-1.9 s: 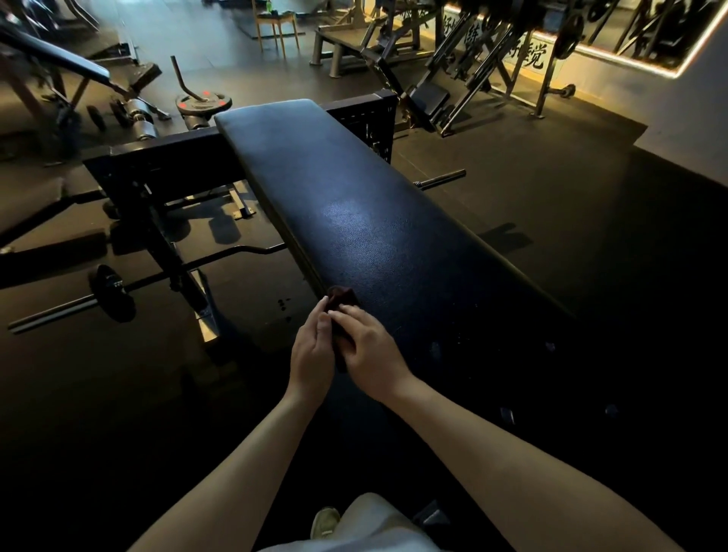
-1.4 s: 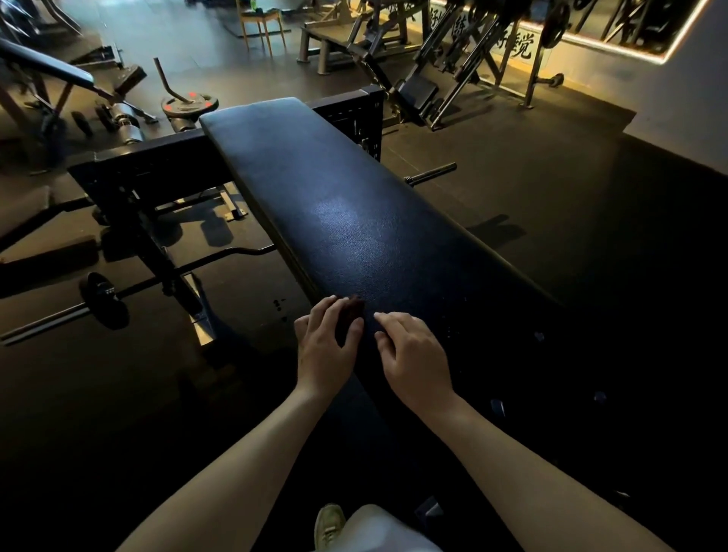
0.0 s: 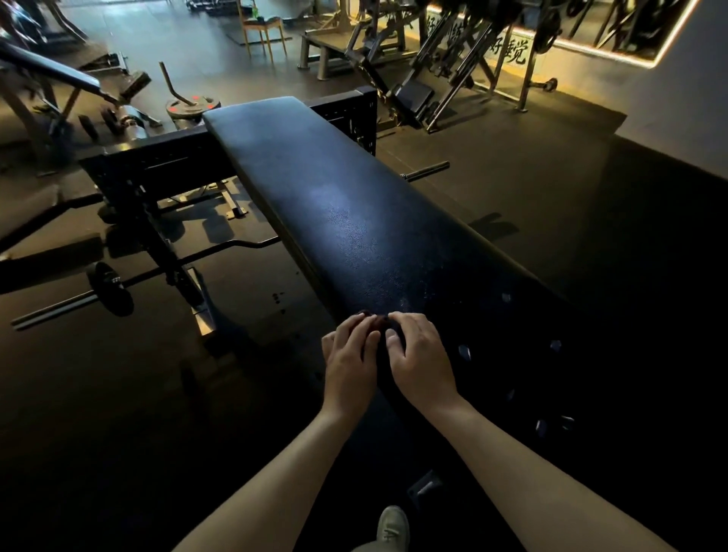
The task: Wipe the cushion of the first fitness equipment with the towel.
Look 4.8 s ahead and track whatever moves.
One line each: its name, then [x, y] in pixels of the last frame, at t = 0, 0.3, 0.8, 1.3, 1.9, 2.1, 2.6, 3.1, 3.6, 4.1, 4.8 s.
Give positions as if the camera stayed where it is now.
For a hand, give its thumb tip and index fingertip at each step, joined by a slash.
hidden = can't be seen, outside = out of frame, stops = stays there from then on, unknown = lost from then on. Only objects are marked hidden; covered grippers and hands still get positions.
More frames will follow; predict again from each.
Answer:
small dark maroon towel: [372, 320] [364, 306] [362, 298] [380, 329] [385, 337] [397, 337] [424, 304] [371, 313] [360, 313] [383, 311] [447, 292]
left hand: [374, 333]/[377, 319] [362, 311]/[361, 297] [359, 306]/[360, 292] [373, 335]/[379, 321] [379, 349]/[382, 328] [385, 336]/[388, 319] [385, 328]/[385, 313] [366, 325]/[360, 309] [352, 331]/[351, 316] [377, 328]/[370, 315] [432, 315]/[420, 296]
right hand: [391, 332]/[391, 319] [384, 343]/[388, 322] [387, 339]/[390, 316] [389, 341]/[385, 323] [396, 350]/[387, 335] [399, 351]/[393, 327] [429, 298]/[431, 279] [377, 345]/[362, 322] [368, 337]/[354, 314] [387, 340]/[376, 318] [458, 304]/[449, 285]

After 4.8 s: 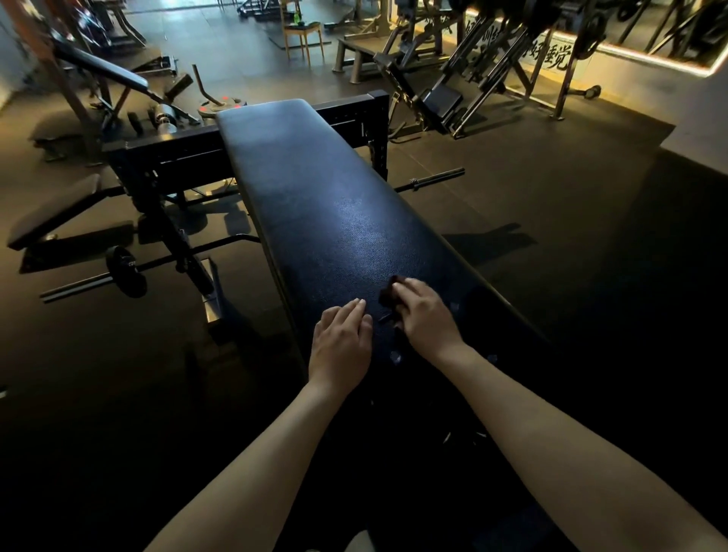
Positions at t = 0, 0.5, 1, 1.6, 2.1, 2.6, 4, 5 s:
small dark maroon towel: [392, 296] [434, 287] [455, 285] [432, 283] [436, 269] [436, 267] [397, 299] [384, 288]
left hand: [366, 316]/[361, 298] [404, 308]/[399, 295] [427, 302]/[421, 288] [423, 295]/[419, 281] [429, 279]/[424, 266] [426, 282]/[427, 271] [339, 334]/[337, 316] [349, 319]/[351, 302]
right hand: [401, 309]/[396, 290] [441, 298]/[436, 280] [461, 297]/[461, 279] [437, 307]/[428, 287] [446, 284]/[438, 268] [439, 292]/[429, 276] [396, 320]/[391, 301] [379, 314]/[379, 296]

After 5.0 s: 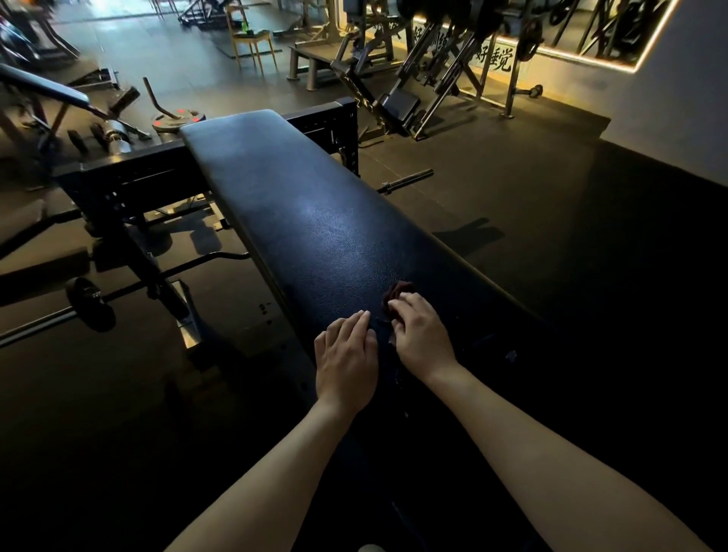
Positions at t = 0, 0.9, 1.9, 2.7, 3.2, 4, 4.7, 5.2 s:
small dark maroon towel: [397, 297] [389, 298] [309, 332] [297, 304] [299, 324] [337, 365] [354, 396] [363, 393]
left hand: [370, 332]/[365, 314] [353, 327]/[352, 313] [298, 361]/[300, 340] [298, 315]/[295, 298] [303, 341]/[297, 320] [340, 373]/[346, 359] [365, 413]/[370, 387] [370, 404]/[370, 381]
right hand: [396, 323]/[392, 305] [391, 320]/[385, 300] [308, 365]/[299, 336] [313, 330]/[310, 314] [335, 357]/[329, 339] [369, 404]/[369, 380] [392, 432]/[393, 403] [400, 434]/[395, 405]

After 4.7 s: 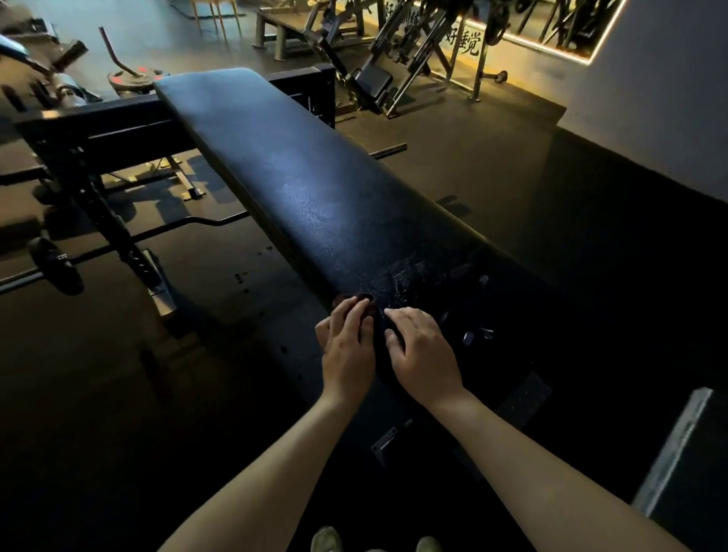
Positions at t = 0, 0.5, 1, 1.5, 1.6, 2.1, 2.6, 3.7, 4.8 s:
small dark maroon towel: [357, 305] [364, 304] [372, 323] [398, 349] [400, 352] [401, 311] [405, 299] [367, 273] [366, 282]
left hand: [368, 317]/[370, 299] [371, 310]/[369, 295] [372, 331]/[367, 315] [401, 367]/[398, 343] [403, 368]/[398, 346] [394, 328]/[393, 306] [366, 320]/[358, 302] [358, 301]/[342, 288] [354, 324]/[344, 306]
right hand: [391, 332]/[390, 311] [397, 330]/[392, 311] [415, 347]/[407, 326] [427, 367]/[417, 347] [431, 377]/[418, 354] [413, 325]/[402, 303] [400, 317]/[394, 298] [367, 275]/[357, 260] [367, 284]/[358, 271]

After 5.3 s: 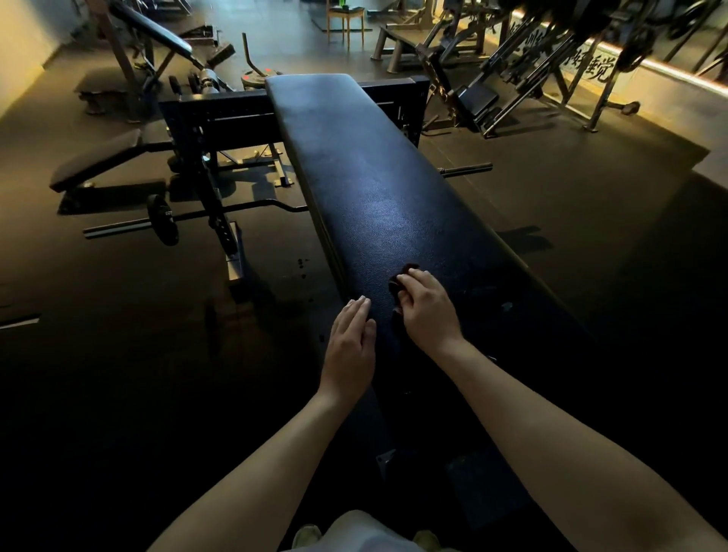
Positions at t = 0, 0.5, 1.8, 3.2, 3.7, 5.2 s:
small dark maroon towel: [403, 285] [409, 285] [464, 282] [495, 271] [507, 277] [457, 295]
left hand: [368, 321]/[365, 299] [370, 322]/[366, 303] [436, 300]/[432, 280] [492, 285]/[481, 272] [497, 286]/[489, 272] [435, 315]/[432, 298]
right hand: [403, 295]/[401, 281] [399, 298]/[400, 283] [470, 295]/[466, 276] [497, 296]/[486, 277] [509, 302]/[496, 287] [456, 322]/[446, 298]

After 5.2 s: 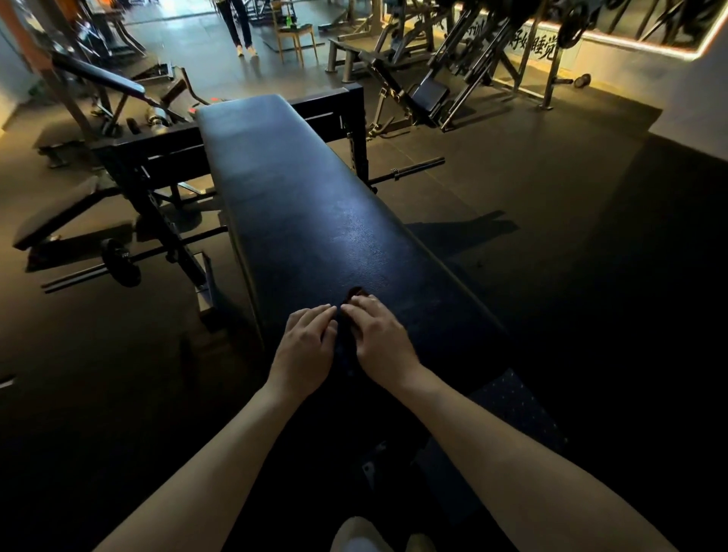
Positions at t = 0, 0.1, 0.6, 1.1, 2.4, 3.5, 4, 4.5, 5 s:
small dark maroon towel: [354, 299] [342, 302] [323, 294] [328, 281] [255, 313] [290, 360] [305, 378] [304, 375] [305, 391]
left hand: [330, 322]/[331, 306] [327, 321]/[327, 306] [306, 315]/[310, 301] [284, 312]/[291, 297] [244, 334]/[255, 315] [281, 379]/[295, 358] [293, 398]/[305, 376] [294, 388]/[299, 366] [297, 405]/[294, 382]
right hand: [354, 326]/[345, 304] [345, 327]/[334, 305] [321, 330]/[309, 313] [323, 303]/[319, 288] [247, 343]/[245, 316] [318, 376]/[320, 358] [326, 385]/[326, 366] [325, 398]/[327, 374] [331, 413]/[332, 385]

